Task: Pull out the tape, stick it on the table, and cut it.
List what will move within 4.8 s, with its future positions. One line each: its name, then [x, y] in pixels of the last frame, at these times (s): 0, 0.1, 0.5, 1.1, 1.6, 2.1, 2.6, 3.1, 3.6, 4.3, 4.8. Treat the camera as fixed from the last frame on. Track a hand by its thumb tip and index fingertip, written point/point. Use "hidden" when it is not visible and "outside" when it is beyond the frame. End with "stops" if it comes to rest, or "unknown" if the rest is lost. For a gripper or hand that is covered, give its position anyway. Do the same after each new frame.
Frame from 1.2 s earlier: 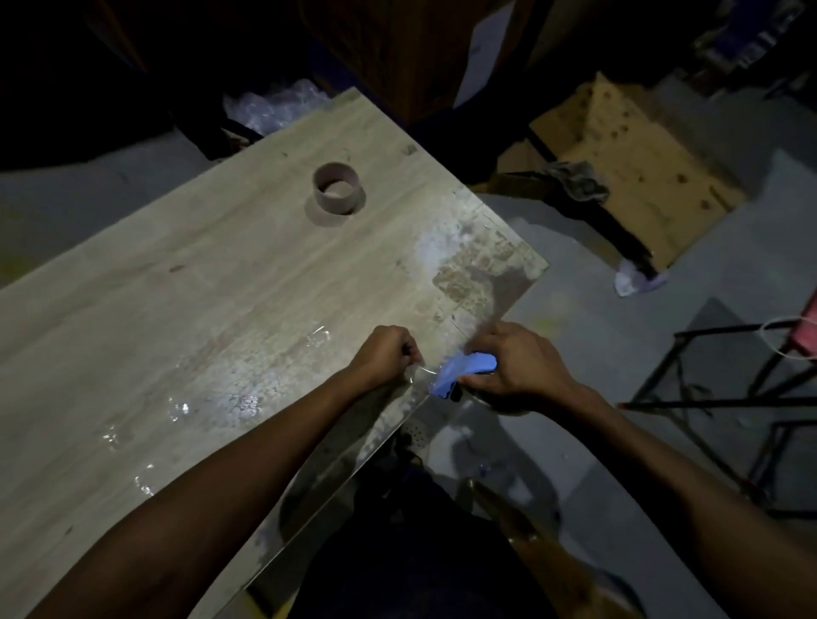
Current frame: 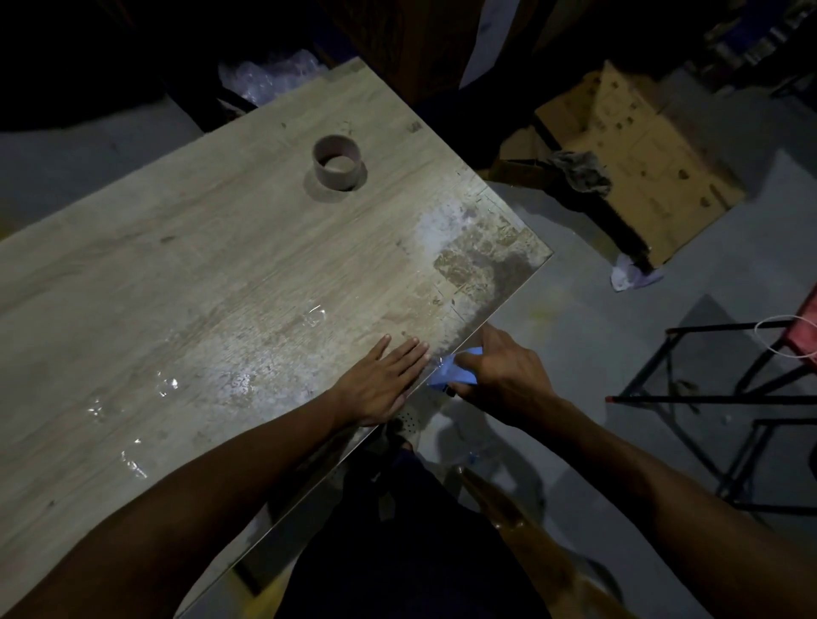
blue tape dispenser with clear tape roll: [461, 371] [460, 372] [449, 375] [437, 377] [456, 386] [476, 394] [496, 402] [402, 325] [325, 313] [301, 304] [295, 313]
left hand: [411, 388]/[426, 355] [412, 393]/[423, 356] [424, 405]/[438, 353] [418, 401]/[425, 357] [409, 388]/[412, 374] [406, 389]/[415, 377] [409, 379]/[412, 338] [281, 318]/[295, 312] [260, 337]/[269, 340] [276, 305]/[276, 321] [270, 318]/[272, 321]
right hand: [450, 387]/[467, 379] [452, 392]/[472, 383] [453, 396]/[470, 380] [431, 377]/[451, 367] [396, 341]/[396, 332] [391, 350]/[388, 332] [467, 381]/[498, 384] [396, 294]/[399, 306] [324, 285]/[324, 299] [310, 268]/[309, 285] [312, 285]/[308, 288]

